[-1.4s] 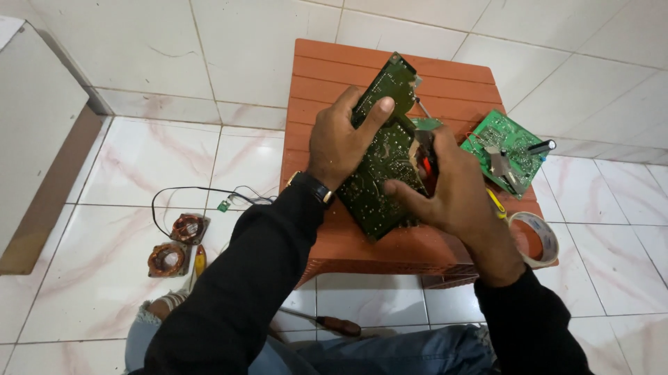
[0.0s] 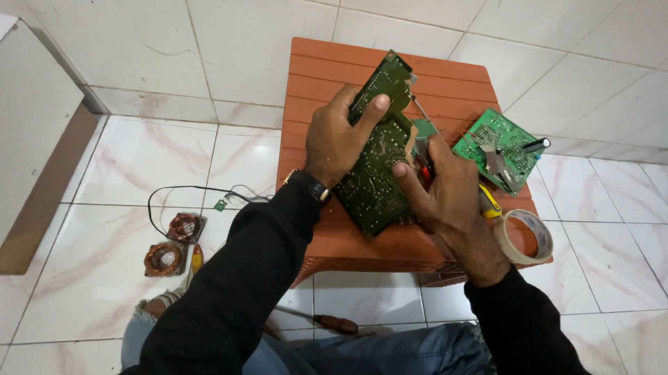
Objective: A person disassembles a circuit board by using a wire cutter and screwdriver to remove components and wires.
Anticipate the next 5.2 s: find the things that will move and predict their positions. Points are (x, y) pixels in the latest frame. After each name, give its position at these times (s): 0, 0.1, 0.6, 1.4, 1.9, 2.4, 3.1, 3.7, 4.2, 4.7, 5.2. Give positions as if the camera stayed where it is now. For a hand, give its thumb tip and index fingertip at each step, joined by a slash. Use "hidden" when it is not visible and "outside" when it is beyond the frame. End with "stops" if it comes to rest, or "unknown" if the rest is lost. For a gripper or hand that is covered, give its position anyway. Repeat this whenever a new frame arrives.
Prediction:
right hand: (390, 167)/(415, 169) (391, 166)/(415, 169) (373, 185)/(418, 164) (373, 202)/(415, 156) (377, 179)/(416, 160) (380, 176)/(413, 167) (379, 180)/(414, 172) (379, 178)/(417, 167) (378, 174)/(412, 169) (379, 168)/(413, 170) (376, 180)/(420, 173)

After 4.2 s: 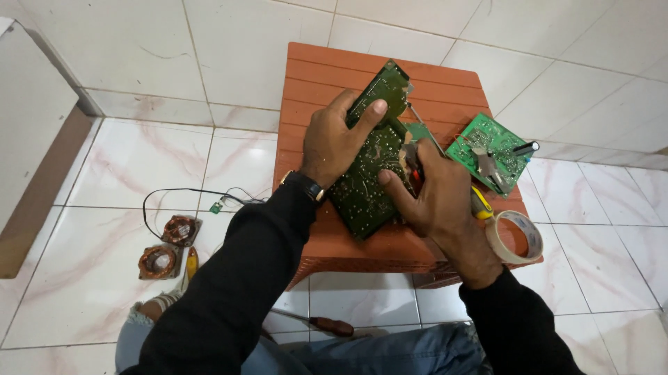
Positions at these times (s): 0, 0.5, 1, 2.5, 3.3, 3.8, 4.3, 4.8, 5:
right hand: (374, 173)/(407, 168) (374, 167)/(407, 169) (372, 179)/(415, 172) (376, 170)/(409, 171) (379, 164)/(410, 174) (407, 149)/(418, 185) (406, 151)/(433, 187) (406, 145)/(426, 171) (408, 152)/(430, 179)

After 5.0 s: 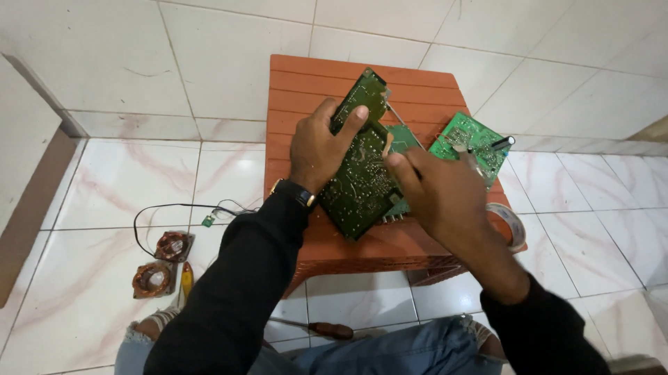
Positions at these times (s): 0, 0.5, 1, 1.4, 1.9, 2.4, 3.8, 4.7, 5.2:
red utility knife: hidden (437, 223) (441, 219) (432, 174) (413, 173) (411, 173) (411, 178) (410, 162) (412, 166)
right hand: (392, 158)/(415, 182) (411, 216)/(430, 231) (415, 211)/(429, 216) (394, 165)/(415, 168) (370, 166)/(399, 160) (368, 157)/(394, 160) (372, 157)/(396, 170) (363, 171)/(393, 161) (363, 173)/(393, 170)

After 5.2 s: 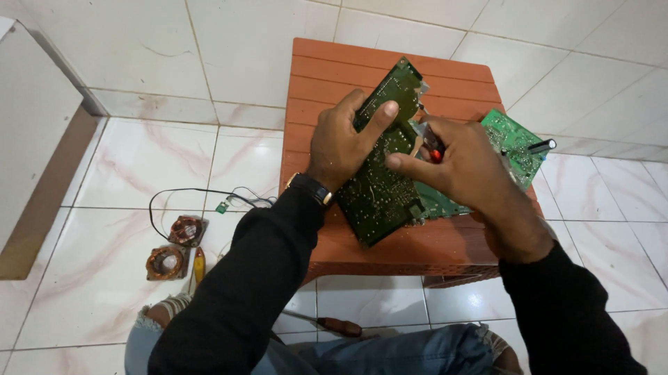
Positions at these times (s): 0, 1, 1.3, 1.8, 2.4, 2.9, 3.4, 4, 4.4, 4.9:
red utility knife: (441, 162) (446, 165) (447, 163) (445, 168) (439, 177) (441, 180) (440, 184) (437, 184) (437, 186) (436, 179)
right hand: (388, 166)/(419, 165) (405, 155)/(418, 158) (406, 156)/(421, 162) (406, 167)/(418, 162) (393, 163)/(410, 163) stops

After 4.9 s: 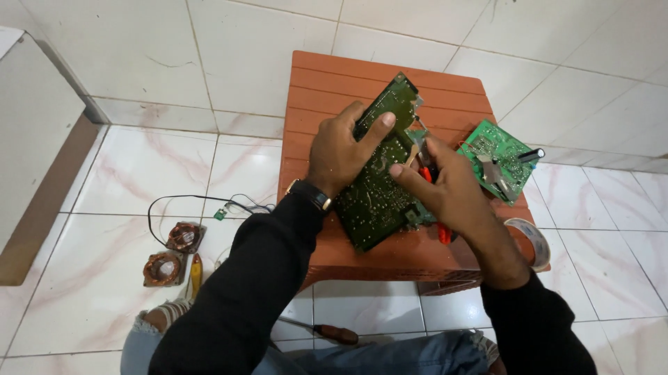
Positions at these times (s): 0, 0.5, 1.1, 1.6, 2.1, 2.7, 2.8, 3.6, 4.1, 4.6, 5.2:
red utility knife: (431, 187) (437, 170) (440, 168) (441, 169) (443, 172) (443, 174) (443, 174) (443, 179) (436, 178) (437, 173) (444, 179)
right hand: (392, 169)/(410, 175) (393, 187)/(419, 163) (399, 159)/(418, 168) (396, 159)/(421, 170) (398, 161)/(423, 175) (400, 153)/(424, 180) (402, 153)/(425, 180) (404, 150)/(428, 184) (402, 150)/(421, 184) (398, 163)/(414, 172) (409, 155)/(421, 175)

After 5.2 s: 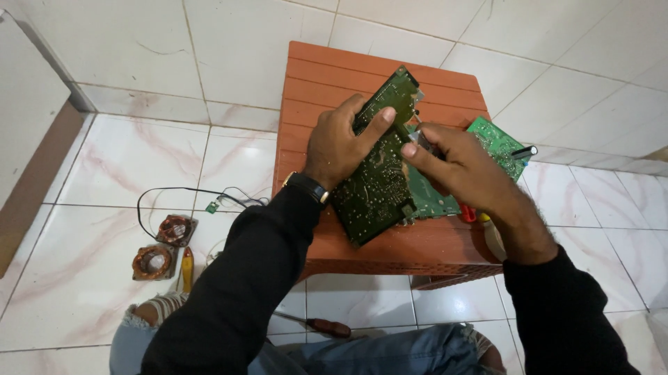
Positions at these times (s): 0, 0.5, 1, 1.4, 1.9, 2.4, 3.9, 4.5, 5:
red utility knife: (441, 173) (439, 186) (436, 173) (436, 156) (439, 150) (450, 196) (479, 223) (457, 202) (457, 202)
right hand: (408, 148)/(419, 169) (403, 141)/(420, 177) (399, 150)/(424, 180) (400, 151)/(427, 178) (405, 151)/(440, 172) (417, 179)/(444, 191) (455, 215)/(464, 209) (475, 185)/(480, 173) (471, 205)/(477, 194)

